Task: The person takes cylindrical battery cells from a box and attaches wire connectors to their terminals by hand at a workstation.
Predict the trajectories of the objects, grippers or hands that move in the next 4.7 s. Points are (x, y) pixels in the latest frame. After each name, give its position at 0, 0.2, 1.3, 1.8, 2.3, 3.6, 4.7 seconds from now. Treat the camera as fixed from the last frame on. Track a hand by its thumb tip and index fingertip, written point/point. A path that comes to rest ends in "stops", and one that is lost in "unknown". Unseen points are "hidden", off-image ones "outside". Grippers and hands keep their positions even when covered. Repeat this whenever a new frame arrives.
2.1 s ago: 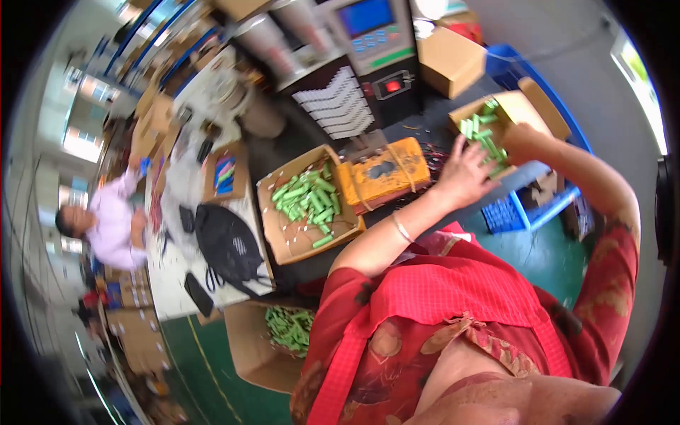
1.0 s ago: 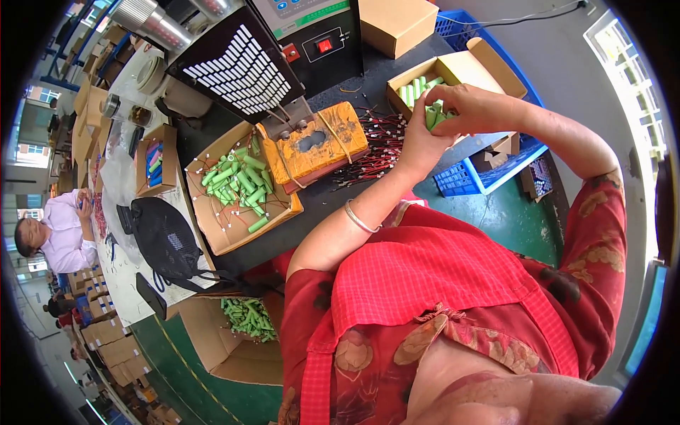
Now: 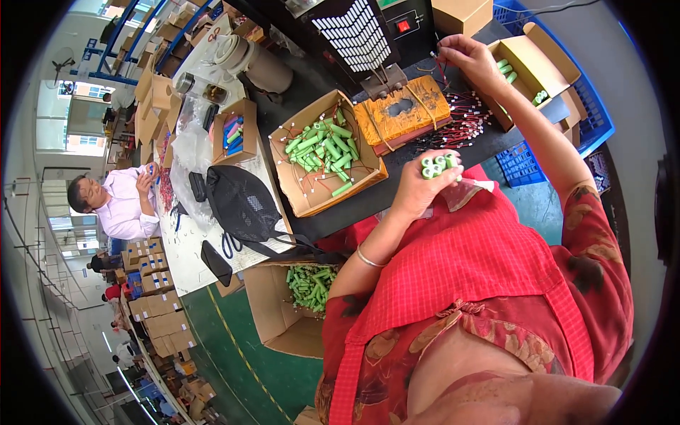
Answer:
bunch of green battery cells: (438, 166) (385, 143) (388, 115) (386, 129) (396, 134) (354, 141) (377, 120)
red and black wire connector: (443, 70) (451, 63) (420, 100) hidden hidden hidden hidden
red and black wire connector: hidden hidden hidden hidden hidden (469, 78) (403, 103)
left hand: (456, 170)/(454, 155) (407, 140)/(398, 128) (400, 112)/(391, 106) (389, 123)/(379, 113) (406, 125)/(396, 112) (373, 128)/(364, 123) (391, 115)/(379, 109)
right hand: (443, 49)/(439, 46) (444, 50)/(441, 55) (430, 111)/(425, 101) (462, 87)/(455, 75) (446, 94)/(453, 106) (482, 94)/(479, 86) (408, 106)/(410, 112)

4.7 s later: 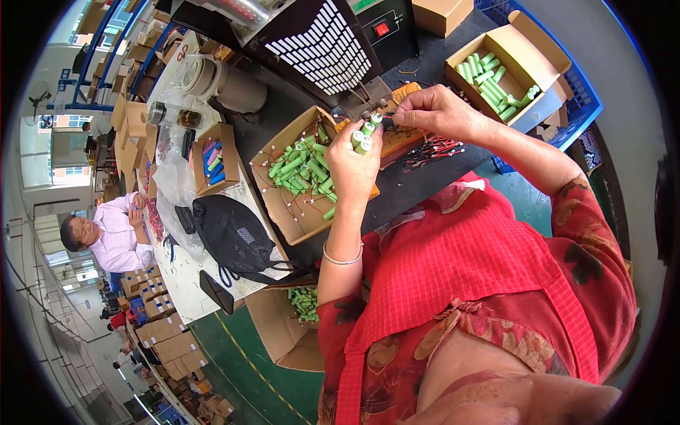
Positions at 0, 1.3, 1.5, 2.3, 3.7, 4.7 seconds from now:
bunch of green battery cells: (364, 135) (317, 176) (338, 153) (371, 130) (366, 130) (382, 163)
red and black wire connector: hidden hidden (431, 81) (392, 109) (392, 115) hidden
left hand: (378, 128)/(365, 122) (315, 168)/(315, 154) (356, 148)/(348, 131) (383, 128)/(369, 113) (379, 128)/(371, 117) (406, 159)/(397, 144)
right hand: (398, 118)/(399, 123) (444, 104)/(440, 101) (437, 87)/(437, 89) (392, 112)/(398, 125) (408, 117)/(406, 117) (432, 142)/(423, 124)

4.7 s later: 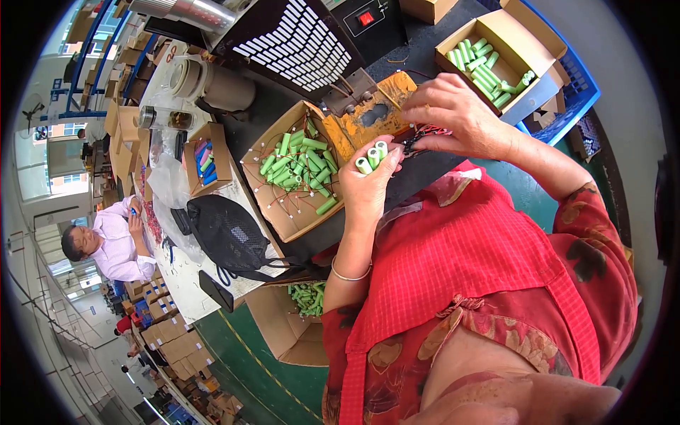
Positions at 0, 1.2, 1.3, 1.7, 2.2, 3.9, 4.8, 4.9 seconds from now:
bunch of green battery cells: (372, 157) (346, 138) (345, 135) (357, 122) (299, 150) (407, 142) (362, 117) (362, 120)
red and black wire connector: hidden (397, 133) (390, 126) (377, 104) hidden hidden hidden hidden
left hand: (397, 152)/(388, 136) (368, 138)/(363, 119) (368, 131)/(359, 119) (369, 119)/(359, 107) (311, 143)/(303, 132) (427, 140)/(419, 130) (371, 112)/(365, 106) (370, 113)/(363, 107)
right hand: (423, 133)/(413, 115) (408, 134)/(401, 132) (402, 130)/(396, 126) (378, 105)/(386, 119) (423, 71)/(419, 63) (436, 129)/(425, 114) (379, 103)/(387, 116) (385, 106)/(389, 117)

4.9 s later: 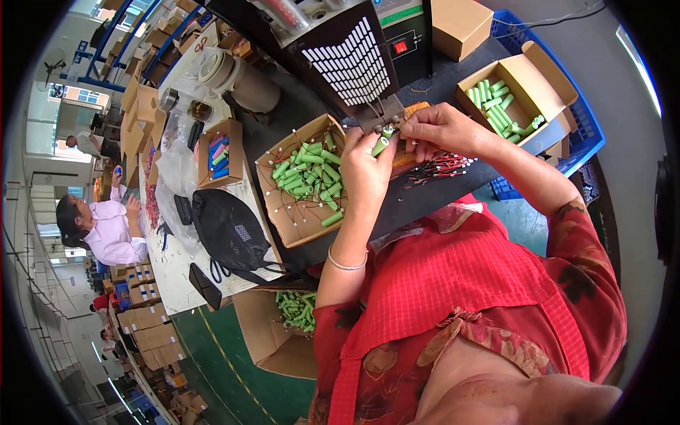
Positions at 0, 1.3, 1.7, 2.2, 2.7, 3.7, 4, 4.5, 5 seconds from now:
bunch of green battery cells: (381, 141) (363, 146) (298, 196) (366, 164) (402, 153) (387, 137) (386, 134) (379, 140) (386, 134)
red and black wire connector: hidden hidden hidden (454, 94) (456, 95) (402, 130) (401, 126) (411, 133) (397, 129)
left hand: (390, 136)/(385, 129) (372, 143)/(363, 135) (305, 192)/(298, 181) (381, 170)/(372, 153) (417, 159)/(410, 143) (394, 143)/(383, 130) (392, 140)/(383, 130) (388, 150)/(377, 136) (386, 145)/(377, 134)
right hand: (405, 131)/(406, 142) (417, 112)/(412, 113) (459, 121)/(458, 119) (458, 108)/(459, 108) (467, 113)/(468, 116) (407, 132)/(410, 144) (407, 132)/(409, 142) (420, 134)/(417, 141) (398, 130)/(403, 142)

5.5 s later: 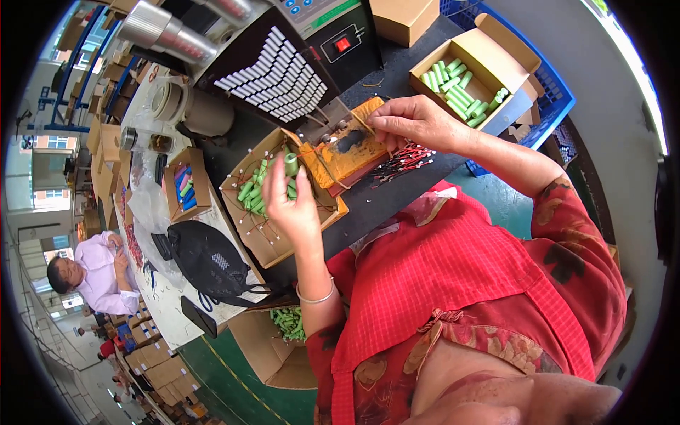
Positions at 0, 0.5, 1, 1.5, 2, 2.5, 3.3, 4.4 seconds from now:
bunch of green battery cells: hidden hidden hidden (455, 152) (445, 179) (435, 179) (434, 178) (427, 206)
left hand: (304, 170)/(288, 156) (503, 315)/(540, 292) (580, 280)/(587, 236) (476, 163)/(467, 136) (452, 161)/(458, 159) (440, 163)/(441, 150) (433, 166)/(438, 155) (435, 201)/(436, 189)
right hand: (378, 118)/(374, 129) (470, 84)/(449, 66) (465, 78)/(454, 70) (462, 150)/(451, 135) (456, 71)/(448, 64) (455, 75)/(452, 68) (447, 174)/(453, 167) (421, 100)/(423, 97)

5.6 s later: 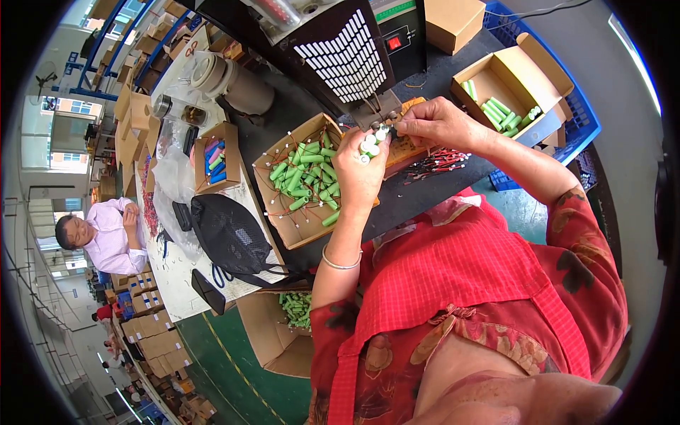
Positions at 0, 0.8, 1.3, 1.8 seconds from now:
bunch of green battery cells: (371, 145) (374, 171) (366, 161) (373, 144)
red and black wire connector: (394, 125) (403, 169) (434, 147) (407, 135)
left hand: (386, 141)/(374, 132) (379, 163)/(378, 147) (378, 156)/(373, 140) (385, 141)/(373, 130)
right hand: (400, 126)/(404, 137) (421, 183)/(409, 165) (436, 143)/(429, 132) (404, 130)/(401, 124)

